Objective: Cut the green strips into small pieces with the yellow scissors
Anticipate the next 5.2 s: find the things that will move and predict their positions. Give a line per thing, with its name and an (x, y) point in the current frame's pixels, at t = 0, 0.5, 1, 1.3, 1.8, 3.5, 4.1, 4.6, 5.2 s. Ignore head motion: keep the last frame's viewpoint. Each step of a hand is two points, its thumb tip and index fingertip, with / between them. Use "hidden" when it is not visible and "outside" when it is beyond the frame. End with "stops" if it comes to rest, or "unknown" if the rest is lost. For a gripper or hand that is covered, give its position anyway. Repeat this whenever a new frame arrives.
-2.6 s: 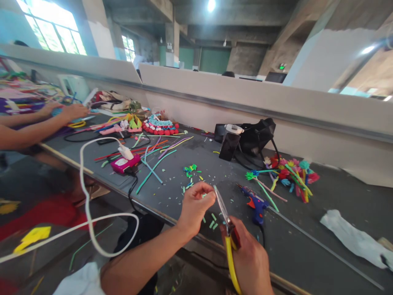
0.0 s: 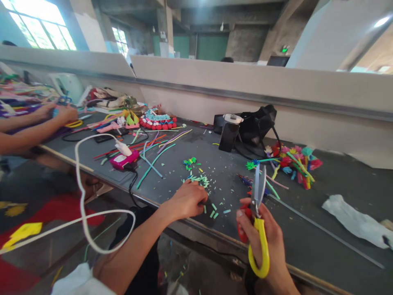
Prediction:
yellow and red handled scissors: (256, 217) (253, 218) (251, 219) (233, 224) (229, 221) (252, 218) (253, 221) (235, 222) (229, 220)
left hand: (200, 206)/(202, 207) (202, 207)/(205, 209) (206, 206)/(206, 209) (213, 183)/(211, 184) (218, 187)/(215, 187) (233, 217)/(231, 221) (235, 221)/(230, 221) (218, 188)/(215, 190) (216, 187)/(212, 188)

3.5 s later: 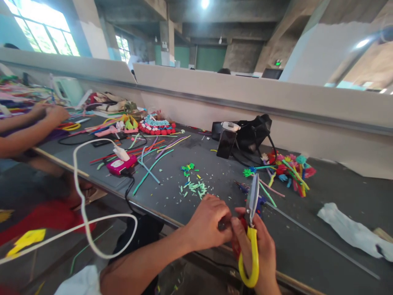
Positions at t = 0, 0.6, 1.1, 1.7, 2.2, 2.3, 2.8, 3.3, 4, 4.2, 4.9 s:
yellow and red handled scissors: (251, 226) (252, 230) (233, 230) (227, 228) (227, 229) (226, 229) (226, 231) (238, 229) (255, 228) (246, 228) (227, 227)
short light green strip piece: hidden hidden (216, 190) (212, 187) (213, 187) (213, 187) (214, 188) (230, 215) (229, 216) (225, 201) (212, 187)
left hand: (231, 226)/(230, 230) (234, 229)/(229, 230) (217, 196)/(214, 198) (215, 194)/(210, 195) (215, 194)/(211, 197) (215, 194)/(211, 197) (215, 195)/(211, 198) (227, 218)/(225, 221) (229, 229)/(229, 228) (225, 208)/(222, 207) (214, 194)/(211, 196)
right hand: (235, 219)/(237, 212) (239, 220)/(241, 211) (226, 223)/(228, 217) (225, 226)/(225, 218) (225, 228)/(225, 217) stops

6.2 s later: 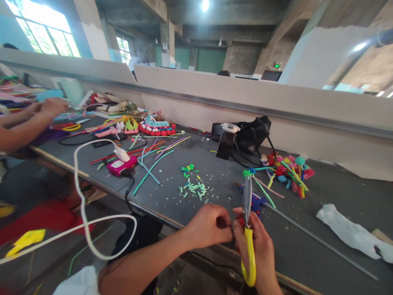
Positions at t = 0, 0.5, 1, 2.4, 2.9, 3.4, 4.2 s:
yellow and red handled scissors: (247, 227) (236, 228) (226, 228) (258, 233) (256, 229) (254, 226) (251, 224)
short light green strip piece: (223, 202) (228, 209) (210, 188) hidden hidden hidden hidden
left hand: (230, 233)/(228, 232) (225, 216)/(224, 215) (213, 195)/(209, 194) (207, 196)/(211, 197) (211, 216)/(208, 217) (225, 224)/(226, 223) (231, 233)/(233, 231)

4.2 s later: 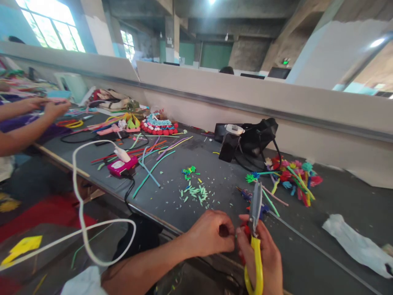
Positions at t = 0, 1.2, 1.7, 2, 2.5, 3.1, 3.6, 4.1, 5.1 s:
yellow and red handled scissors: (254, 236) (231, 236) (257, 233) (255, 236) (256, 237) (259, 233) (231, 237) (229, 240) (253, 235)
short light green strip piece: hidden (217, 195) (231, 232) (233, 238) hidden hidden (214, 194) (215, 196) (233, 242)
left hand: (233, 245)/(234, 242) (218, 202)/(216, 202) (227, 239)/(228, 238) (229, 246)/(227, 244) (231, 241)/(228, 239) (232, 240)/(232, 244) (214, 199)/(213, 200) (217, 202)/(215, 203) (229, 249)/(226, 246)
right hand: (238, 227)/(241, 220) (232, 239)/(227, 226) (240, 223)/(244, 216) (235, 228)/(242, 218) (235, 229)/(242, 218) (239, 226)/(244, 217) (224, 235)/(228, 223) (223, 238)/(224, 226) (234, 230)/(239, 219)

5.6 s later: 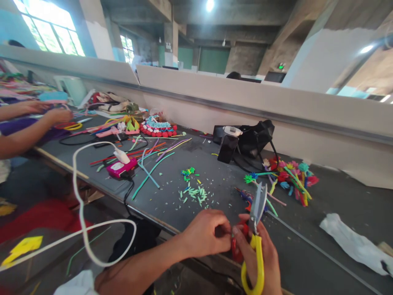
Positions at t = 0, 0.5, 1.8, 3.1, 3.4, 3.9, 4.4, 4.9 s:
yellow and red handled scissors: (255, 234) (249, 236) (228, 241) hidden (235, 241) (226, 243) stops
short light green strip piece: (229, 228) (227, 216) (214, 195) (232, 230) (212, 193) stops
left hand: (229, 239)/(228, 241) (224, 221)/(223, 222) (215, 203)/(213, 204) (227, 232)/(226, 235) (212, 198)/(210, 198) (213, 200)/(211, 200) stops
right hand: (234, 228)/(240, 219) (234, 228)/(236, 223) (222, 236)/(221, 231) unknown

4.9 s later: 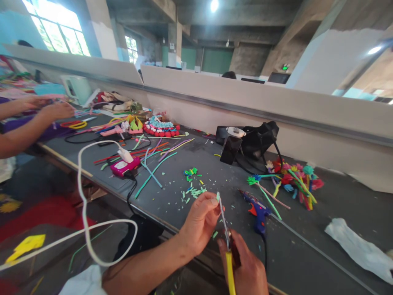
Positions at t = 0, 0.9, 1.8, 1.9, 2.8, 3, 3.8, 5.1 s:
yellow and red handled scissors: (228, 247) (231, 240) (233, 240) (233, 240) (233, 239) (233, 241) (235, 245) (235, 252)
short light green strip piece: (218, 197) (214, 196) (212, 196) (211, 196) (208, 198) (208, 199) hidden (213, 210)
left hand: (218, 202)/(216, 204) (210, 203)/(207, 208) (206, 201)/(206, 208) (206, 200)/(206, 207) (204, 201)/(206, 210) (204, 203)/(206, 213) (204, 208)/(207, 218) (209, 214)/(208, 215)
right hand: (223, 242)/(222, 233) (231, 240)/(232, 227) (238, 240)/(235, 227) (238, 240)/(234, 227) (235, 245)/(235, 225) (237, 246)/(236, 226) (245, 254)/(238, 231) (235, 254)/(232, 242)

